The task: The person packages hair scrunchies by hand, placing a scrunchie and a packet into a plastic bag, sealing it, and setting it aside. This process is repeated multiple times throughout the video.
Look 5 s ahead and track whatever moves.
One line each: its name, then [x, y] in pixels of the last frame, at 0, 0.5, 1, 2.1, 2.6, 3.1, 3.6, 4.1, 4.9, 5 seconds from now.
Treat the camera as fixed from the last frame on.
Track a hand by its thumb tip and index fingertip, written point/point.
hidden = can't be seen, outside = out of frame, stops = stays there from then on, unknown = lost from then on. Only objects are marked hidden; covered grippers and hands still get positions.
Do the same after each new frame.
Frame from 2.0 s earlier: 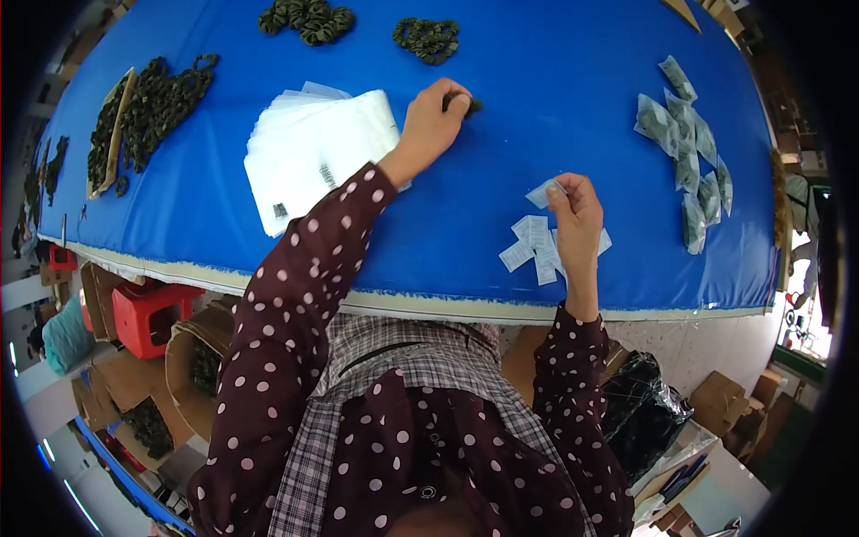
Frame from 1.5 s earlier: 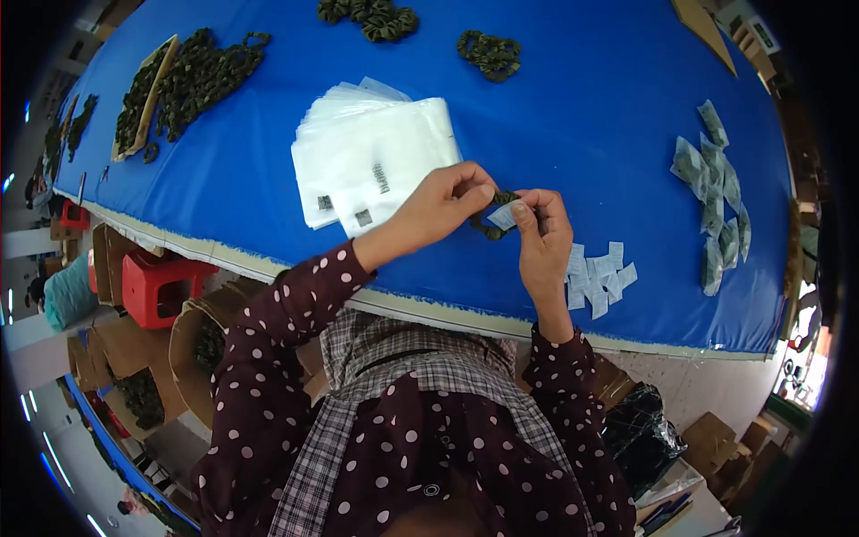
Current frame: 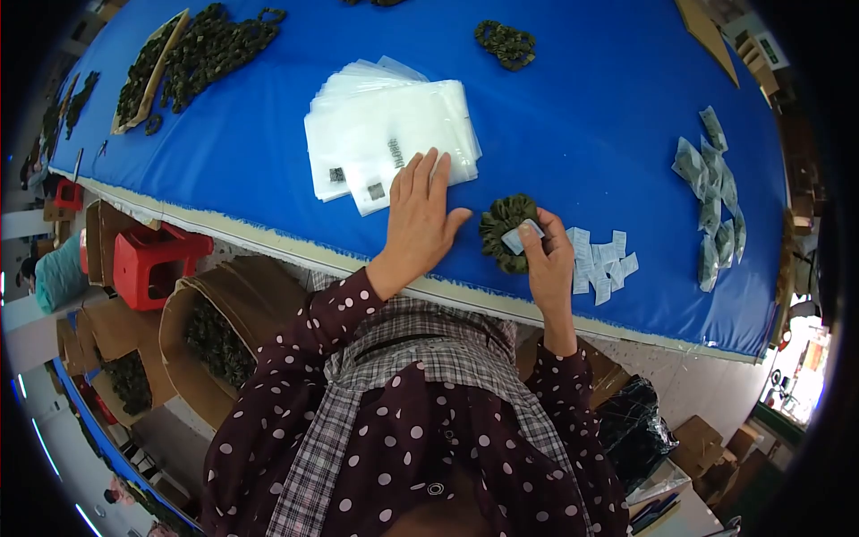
large olive scrunchie: [509, 226] [477, 220] [478, 222] [460, 223] [474, 207] [458, 190] [454, 186] [472, 192] [472, 209] [471, 210]
small white packet: [521, 236] [487, 227] [489, 225] [471, 219] [489, 203] [469, 191] [465, 188] [487, 191] [483, 209] [484, 208]
clear plastic bag: [407, 145] [404, 197] [404, 195] [435, 173] [455, 177] [452, 192] [455, 194] [476, 204] [478, 213] [479, 214]
left hand: [468, 217]/[463, 182] [442, 227]/[442, 215] [436, 218]/[432, 215] [430, 240]/[417, 207] [452, 244]/[451, 216] [452, 251]/[448, 221] [442, 234]/[425, 206] [450, 231]/[438, 203] [436, 264]/[438, 258] [439, 263]/[438, 256]
right hand: [524, 230]/[526, 213] [488, 221]/[496, 203] [488, 223]/[500, 206] [472, 219]/[485, 190] [485, 211]/[512, 188] [469, 220]/[499, 192] [481, 218]/[490, 207] [481, 222]/[504, 178] [451, 273]/[449, 269] [449, 273]/[446, 271]

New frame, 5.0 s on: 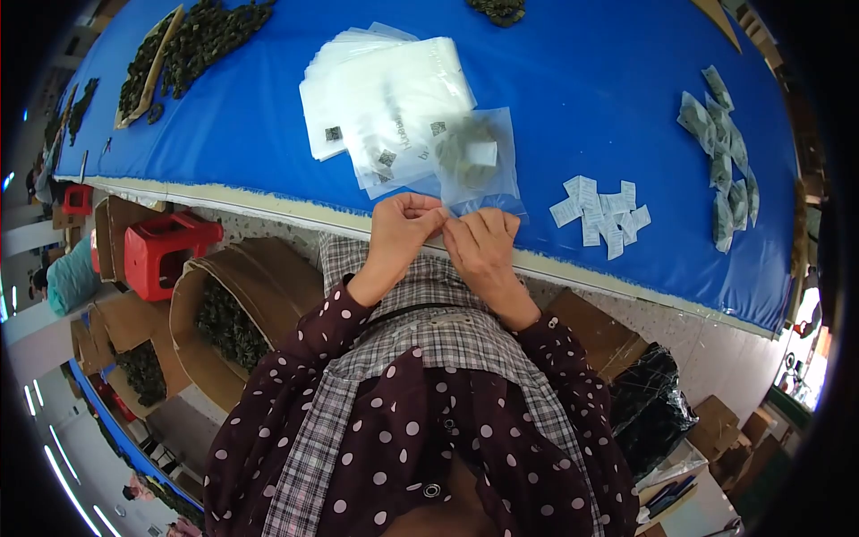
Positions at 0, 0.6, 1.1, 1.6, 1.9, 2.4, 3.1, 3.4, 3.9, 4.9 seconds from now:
large olive scrunchie: [466, 150] [475, 166] [495, 135] [473, 177] [472, 179] [484, 191] [494, 188] [605, 159] [701, 183] [701, 183]
small white packet: [482, 154] [494, 171] [490, 177] [485, 182] [483, 190] [496, 195] hidden hidden hidden hidden
clear plastic bag: [476, 158] [483, 177] [495, 135] [478, 183] [475, 189] [484, 196] [491, 188] [604, 156] [701, 183] [701, 183]
thin olive scrunchie: hidden hidden hidden hidden hidden hidden hidden hidden outside [502, 159]
small white packet: hidden hidden hidden hidden hidden hidden hidden [567, 207] [569, 204] [561, 165]
left hand: [438, 213]/[438, 207] [433, 228]/[437, 217] [456, 123]/[454, 117] [444, 200]/[435, 198] [434, 200]/[428, 202] [426, 190]/[422, 179] [502, 224]/[470, 152] [490, 179]/[451, 124] [497, 14]/outside [457, 157]/[468, 136]
right hand: [450, 223]/[446, 220] [679, 318]/[684, 308] [543, 176]/[540, 164] [526, 216]/[525, 217] [525, 209]/[522, 211] [527, 199]/[531, 190] [495, 176]/[525, 146] [633, 145]/[644, 143] [567, 210]/[569, 192] [567, 158]/[564, 160]

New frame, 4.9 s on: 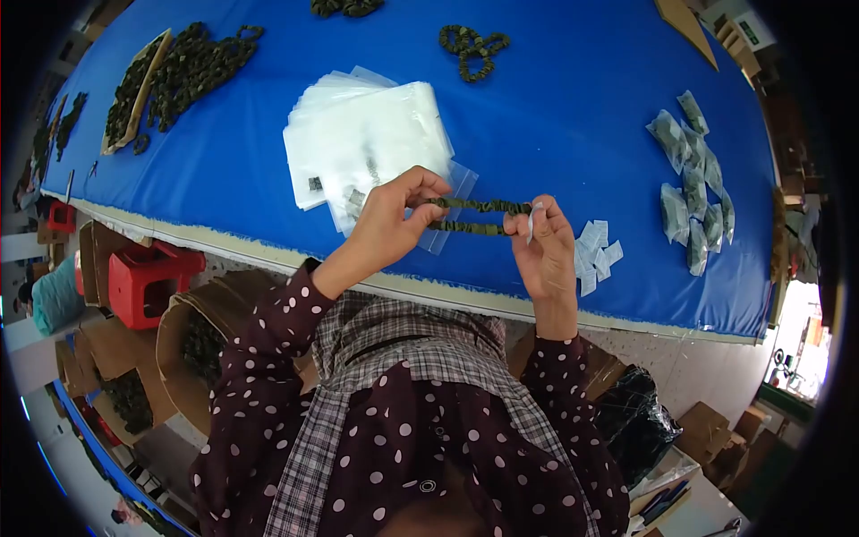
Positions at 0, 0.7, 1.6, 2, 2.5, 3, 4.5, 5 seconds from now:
thin olive scrunchie: [478, 216] [470, 253] [484, 181] [485, 179] hidden hidden hidden hidden
small white packet: [533, 223] [532, 251] [495, 174] [497, 171] [495, 171] [496, 229] [472, 248] [464, 225]
large olive scrunchie: [361, 5] [361, 5] outside [398, 26] [469, 161] [461, 238] [453, 251] [443, 231]
clear plastic bag: [392, 161] [392, 161] [392, 161] [392, 161] [392, 161] [392, 161] [405, 197] [422, 189]
large olive scrunchie: [326, 7] [326, 7] outside [360, 10] [355, 34] stops
left hand: [436, 214]/[445, 193] [429, 237]/[444, 226] [364, 5]/outside [387, 38]/[380, 33] [444, 156]/[457, 155] [449, 221]/[461, 211] [423, 229]/[420, 225] [400, 239]/[400, 225]
right hand: [539, 214]/[536, 214] [543, 235]/[537, 237] [493, 174]/[500, 164] [492, 173]/[501, 160] [485, 172]/[498, 150] [476, 225]/[487, 207] [466, 239]/[480, 203] [455, 223]/[474, 194]

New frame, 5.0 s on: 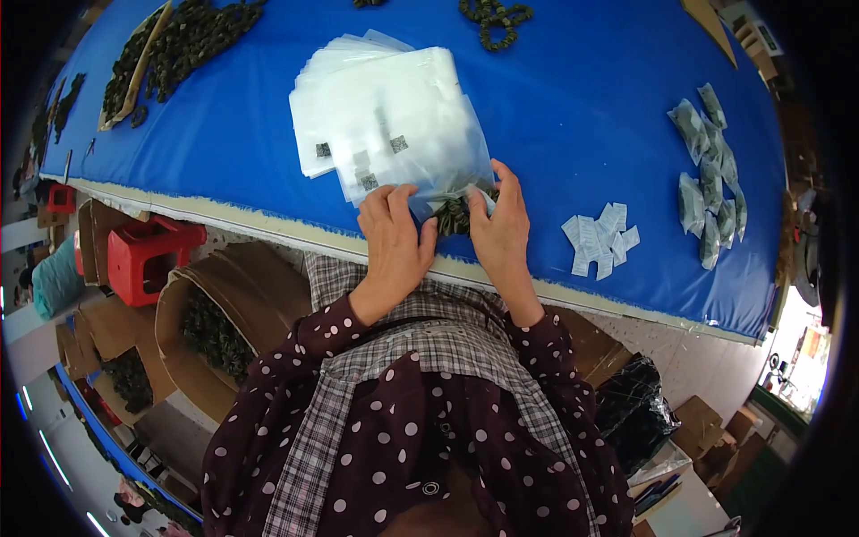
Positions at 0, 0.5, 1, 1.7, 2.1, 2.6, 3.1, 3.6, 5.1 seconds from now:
small white packet: [483, 199] [483, 177] [470, 159] [476, 174] [479, 183] [477, 189] [484, 199] hidden [469, 205]
large olive scrunchie: [460, 204] [468, 184] [460, 160] [462, 170] [468, 179] [467, 184] [471, 192] [481, 178] [466, 201]
clear plastic bag: [438, 158] [452, 171] [465, 173] [464, 188] [470, 194] [468, 201] [474, 210] [483, 175] [465, 197]
left hand: [415, 210]/[415, 195] [457, 234]/[456, 204] [438, 229]/[430, 197] [444, 228]/[424, 196] [422, 253]/[424, 237] [426, 248]/[428, 244] [419, 257]/[431, 250] [442, 194]/[446, 190] [463, 244]/[463, 195]
right hand: [473, 196]/[494, 166] [478, 182]/[505, 159] [476, 189]/[507, 171] [451, 197]/[453, 147] [475, 245]/[472, 229] [459, 270]/[460, 270] [607, 301]/[611, 287] [533, 223]/[534, 220] [457, 252]/[488, 213]

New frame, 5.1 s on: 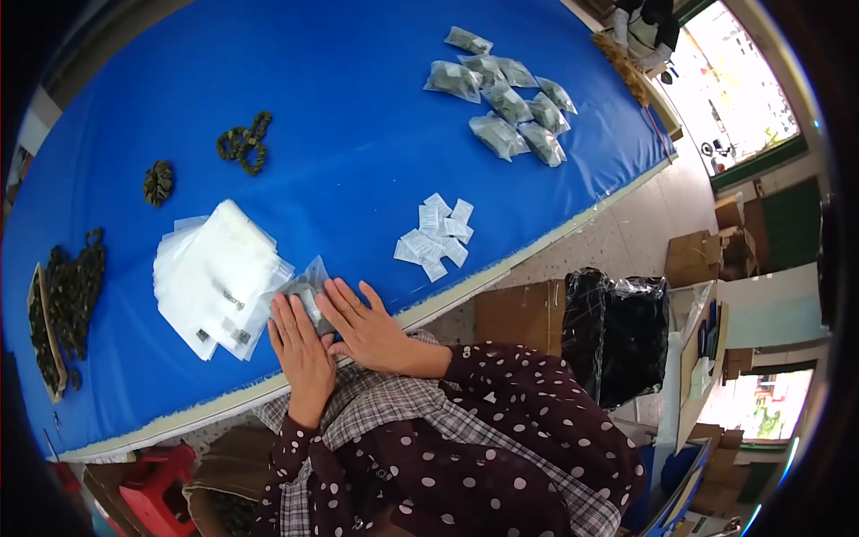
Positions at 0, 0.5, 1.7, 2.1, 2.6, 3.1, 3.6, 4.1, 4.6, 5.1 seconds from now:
large olive scrunchie: [307, 301] [299, 299] [463, 106] [463, 106] [463, 106] [463, 106] hidden hidden hidden hidden
clear plastic bag: [306, 298] [297, 296] [465, 107] stops
large olive scrunchie: [158, 183] [158, 183] [167, 178] [181, 209] [224, 266] [264, 294] [318, 305] [306, 307] [295, 253] [303, 300]
small white packet: hidden hidden [433, 202] [405, 195] [253, 157] [279, 289] [329, 297] [316, 299] [305, 239] [312, 293]
clear plastic bag: hidden hidden [236, 283] [236, 283] [236, 283] [236, 283] [239, 285] [257, 307] stops
left hand: [328, 332]/[298, 300] [334, 329]/[288, 304] [174, 186]/[163, 177] [168, 215]/[175, 207] [211, 266]/[216, 258] [253, 293]/[259, 280] [300, 305]/[279, 289] [289, 325]/[275, 307] [288, 319]/[276, 312] [275, 318]/[269, 317]
right hand: [329, 341]/[322, 299] [307, 317]/[313, 280] [440, 208]/[446, 203] [406, 200]/[411, 196] [253, 157]/[258, 157] [280, 287]/[278, 276] [325, 300]/[318, 275] [313, 302]/[302, 279] [301, 244]/[300, 223] [310, 295]/[302, 273]

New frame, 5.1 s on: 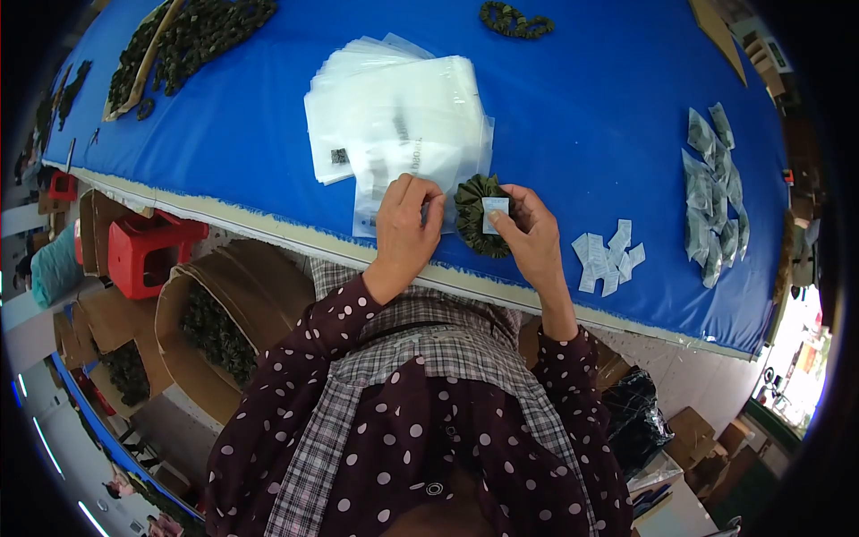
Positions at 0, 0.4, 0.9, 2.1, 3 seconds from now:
large olive scrunchie: [485, 215] [471, 216] [472, 204] [462, 161] [464, 188]
small white packet: [495, 215] [466, 209] [481, 196] [460, 150] hidden
clear plastic bag: [413, 175] [424, 166] [444, 146] [451, 158] [463, 190]
left hand: [439, 205]/[437, 200] [447, 211]/[449, 206] [434, 210]/[428, 177] [451, 217]/[439, 176] [430, 244]/[416, 213]
right hand: [494, 216]/[499, 188] [477, 203]/[485, 151] [480, 202]/[488, 167] [475, 192]/[495, 170] [440, 200]/[446, 153]

